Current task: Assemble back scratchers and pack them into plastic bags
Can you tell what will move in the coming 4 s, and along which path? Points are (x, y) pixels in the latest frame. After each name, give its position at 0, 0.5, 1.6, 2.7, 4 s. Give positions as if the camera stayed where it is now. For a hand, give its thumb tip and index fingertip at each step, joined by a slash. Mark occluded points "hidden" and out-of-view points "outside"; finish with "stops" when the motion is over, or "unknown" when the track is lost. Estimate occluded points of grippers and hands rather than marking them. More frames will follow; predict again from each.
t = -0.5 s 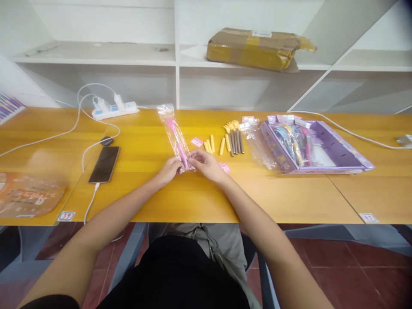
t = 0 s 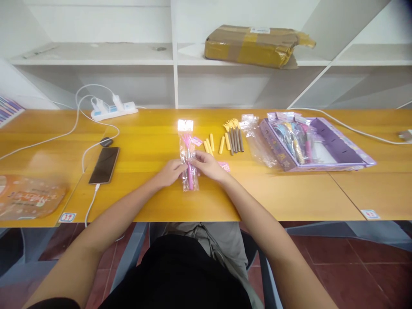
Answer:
pink back scratcher in clear plastic bag: (188, 157) (179, 184) (181, 203) (184, 207) (183, 208)
small pink label card: (224, 167) (224, 167) (210, 156) (188, 154) (188, 154)
left hand: (189, 166)/(187, 173) (176, 149)/(175, 151) (180, 150)/(179, 163) (191, 163)/(190, 157) (189, 163)/(190, 158)
right hand: (185, 162)/(189, 163) (181, 171)/(184, 177) (209, 154)/(207, 152) (192, 156)/(191, 143) (194, 152)/(198, 143)

